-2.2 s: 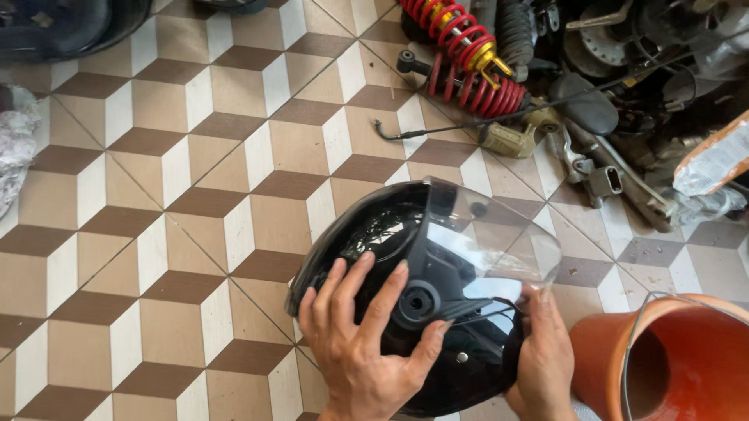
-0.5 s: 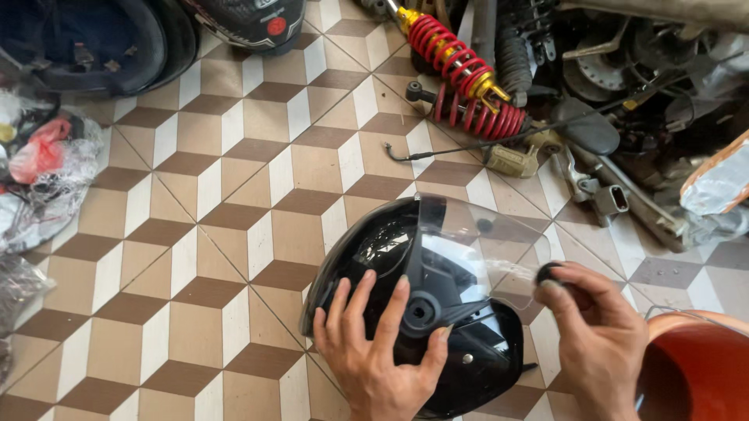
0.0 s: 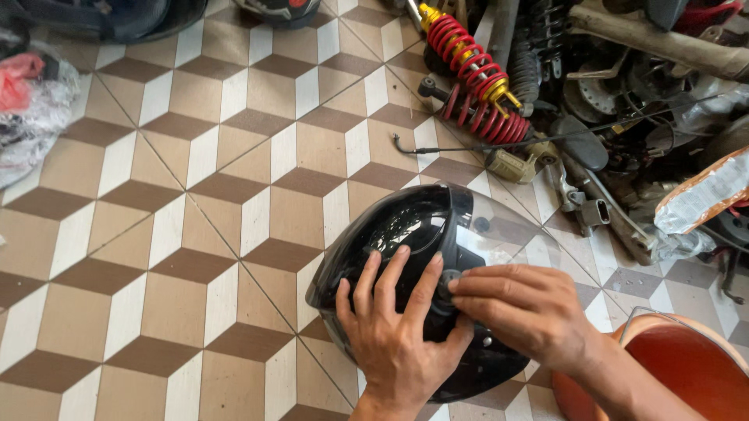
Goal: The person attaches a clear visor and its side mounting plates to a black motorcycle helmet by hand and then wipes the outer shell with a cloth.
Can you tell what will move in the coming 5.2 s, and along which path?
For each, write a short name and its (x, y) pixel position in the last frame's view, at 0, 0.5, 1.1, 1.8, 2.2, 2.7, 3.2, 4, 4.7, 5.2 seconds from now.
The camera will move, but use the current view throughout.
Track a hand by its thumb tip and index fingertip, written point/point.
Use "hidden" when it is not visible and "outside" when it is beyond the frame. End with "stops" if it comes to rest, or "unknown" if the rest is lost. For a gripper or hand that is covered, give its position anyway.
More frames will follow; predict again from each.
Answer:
left hand: (469, 312)/(439, 262) (472, 312)/(441, 260) (472, 316)/(440, 260) (480, 312)/(442, 259) (479, 311)/(443, 258) (479, 309)/(442, 258) (483, 309)/(443, 259) stops
right hand: (464, 312)/(460, 297) (472, 312)/(454, 287) (460, 313)/(468, 278) (473, 317)/(459, 272) (463, 311)/(479, 276) (467, 310)/(465, 273) (470, 319)/(452, 274) (464, 313)/(460, 274) (476, 329)/(483, 277) (495, 327)/(480, 276)

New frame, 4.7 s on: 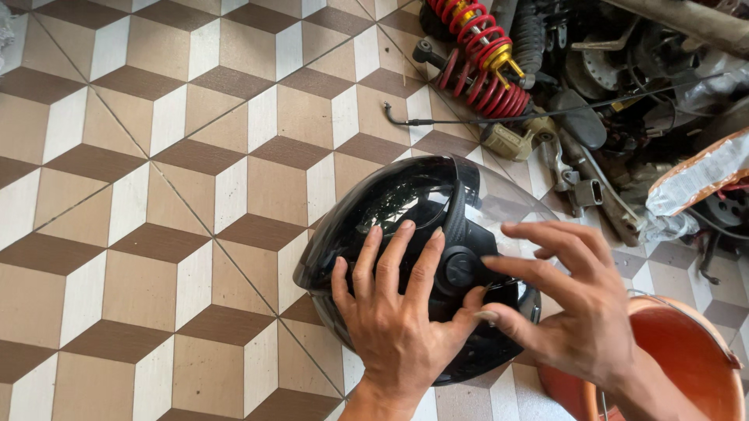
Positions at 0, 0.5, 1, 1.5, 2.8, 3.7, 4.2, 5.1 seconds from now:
black helmet with clear visor: (419, 267) (420, 267) (421, 268) (422, 268) (426, 265) (434, 276) (428, 271) (426, 264)
round black visor screw cap: (459, 269) (459, 269) (459, 269) (459, 270) (459, 272) (454, 284) (456, 274) (460, 271)
left hand: (487, 291)/(439, 238) (483, 289)/(440, 236) (480, 291)/(439, 239) (479, 294)/(439, 239) (477, 292)/(437, 240) (474, 303)/(433, 251) (480, 300)/(437, 245) (478, 297)/(441, 243)
right hand: (474, 314)/(485, 259) (493, 311)/(481, 258) (513, 299)/(489, 275) (467, 295)/(476, 248) (457, 293)/(464, 245) (535, 300)/(581, 281) (436, 291)/(457, 262) (445, 290)/(467, 261)

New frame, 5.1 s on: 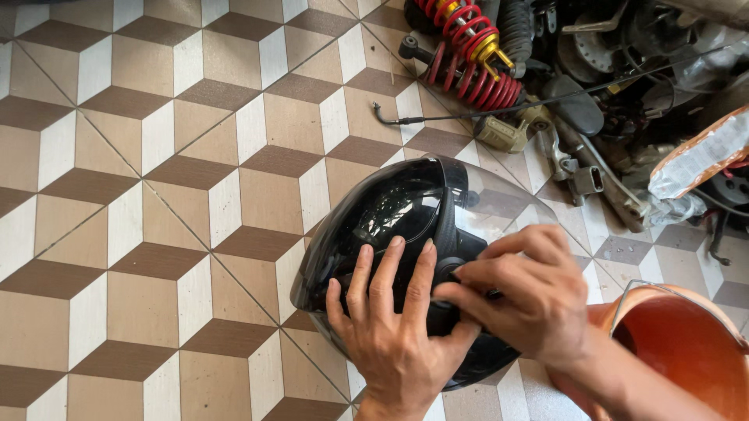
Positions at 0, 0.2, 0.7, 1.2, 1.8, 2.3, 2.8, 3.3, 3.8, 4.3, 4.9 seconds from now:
black helmet with clear visor: (415, 270) (417, 273) (416, 273) (413, 275) (424, 279) (418, 274) (437, 307) (407, 305) (375, 276) (341, 312) (321, 292)
round black visor screw cap: (448, 275) (447, 280) (443, 282) (442, 277) (450, 297) (450, 297) hidden hidden hidden hidden hidden
left hand: (470, 299)/(427, 249) (469, 298)/(424, 250) (473, 298)/(424, 251) (468, 297)/(424, 250) (469, 300)/(418, 250) (311, 325)/(280, 273) (283, 234)/(364, 233) (252, 302)/(283, 286) (295, 323)/(275, 315) (261, 330)/(282, 311) (250, 345)/(272, 305)
right hand: (436, 295)/(455, 264) (445, 300)/(451, 257) (442, 298)/(441, 263) (438, 293)/(452, 267) (517, 290)/(582, 251) (546, 274)/(510, 279) (543, 247)/(502, 252) (516, 245)/(461, 248) (447, 189)/(409, 200) (462, 165)/(392, 177) outside/(357, 388)

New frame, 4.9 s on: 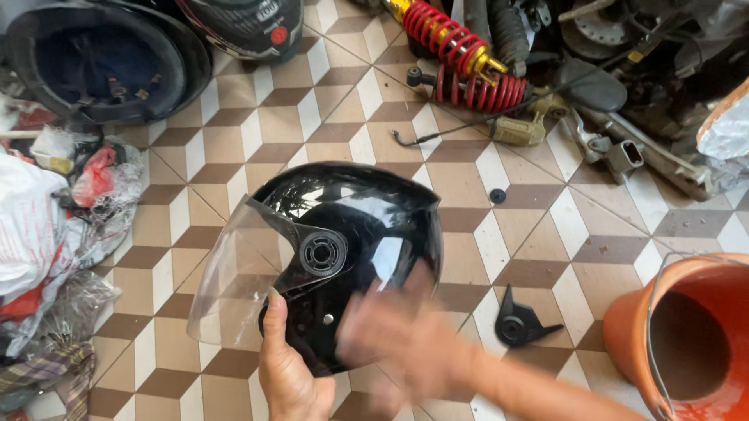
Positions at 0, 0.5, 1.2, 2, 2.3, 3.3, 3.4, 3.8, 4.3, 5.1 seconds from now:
black helmet with clear visor: (330, 267) (341, 281) (353, 299) (349, 306) (345, 306) (352, 309) (359, 309) stops
black visor side mounting plate: (518, 324) (518, 324) (518, 324) (518, 324) (518, 324) (506, 316) (512, 319) (462, 328) (388, 318) (393, 297)
left hand: (274, 302)/(298, 279) (285, 330)/(317, 302) (367, 364)/(353, 306) (337, 370)/(343, 321) (324, 356)/(340, 324) (331, 357)/(336, 339) (339, 353)/(346, 334) (349, 334)/(360, 317) (359, 340)/(375, 324) (362, 346)/(371, 326)
right hand: (374, 365)/(347, 333) (460, 191)/(426, 180) (381, 345)/(390, 269) (382, 329)/(396, 279) (379, 331)/(390, 283) (502, 331)/(524, 300) (507, 327)/(528, 304) (498, 317)/(451, 309) (403, 304)/(377, 323) (402, 321)/(379, 260)

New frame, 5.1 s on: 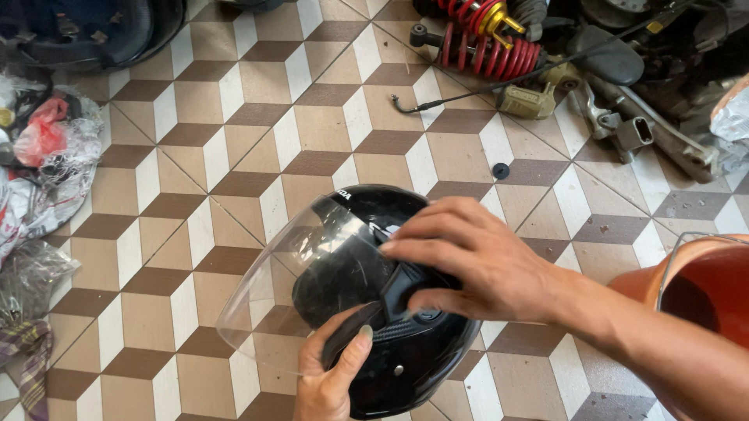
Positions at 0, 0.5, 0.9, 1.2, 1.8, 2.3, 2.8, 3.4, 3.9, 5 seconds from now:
black helmet with clear visor: (360, 298) (367, 292) (360, 285) (362, 286) (364, 286) (363, 287) (365, 288) (363, 285) stops
black visor side mounting plate: (412, 292) (416, 294) (399, 275) stops
round black visor screw cap: (500, 171) (500, 171) (500, 171) (495, 162) (421, 289) (424, 284) (423, 282) (421, 282) (425, 276) (427, 279)
left hand: (367, 336)/(374, 313) (366, 343)/(366, 313) (358, 340)/(355, 312) (363, 347)/(359, 318) (369, 330)/(367, 304) (369, 322)/(366, 297) (373, 318)/(375, 296) (374, 312)/(376, 292) (373, 309)/(379, 289) (377, 310)/(382, 290)
right hand: (417, 315)/(394, 249) (422, 335)/(436, 272) (468, 270)/(478, 224) (493, 165)/(501, 154) (457, 298)/(429, 276) (443, 301)/(426, 278) (443, 287)/(428, 267) (430, 297)/(421, 276) (446, 290)/(432, 276) (434, 327)/(431, 262)

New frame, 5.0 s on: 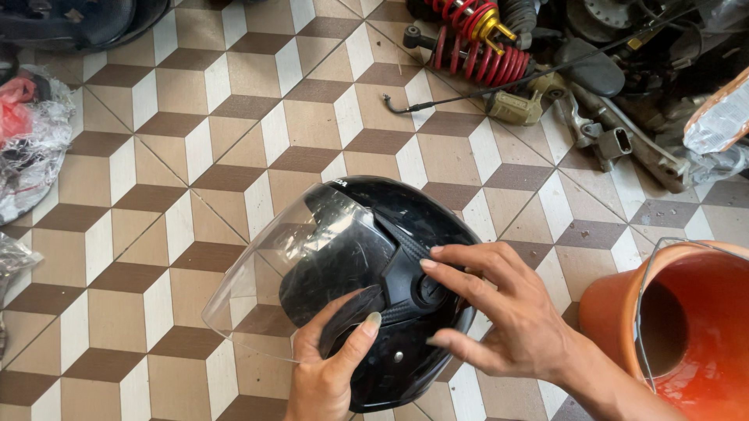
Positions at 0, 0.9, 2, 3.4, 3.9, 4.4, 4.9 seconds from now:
black helmet with clear visor: (356, 291) (352, 289) (360, 286) (357, 283) (341, 278) (343, 285) (344, 287)
round black visor screw cap: (429, 288) (415, 278) (432, 282) (434, 292) (420, 289) (409, 304) (408, 301)
left hand: (372, 319)/(376, 299) (359, 313)/(363, 291) (370, 331)/(380, 293) (367, 333)/(376, 299) (352, 323)/(360, 289) (347, 317)/(359, 298) (357, 318)/(357, 297)
right hand: (435, 337)/(434, 270) (463, 306)/(451, 300) (420, 304)/(445, 285) (444, 323)/(431, 298) (405, 295)/(439, 295) (435, 331)/(402, 324) (418, 304)/(425, 287)

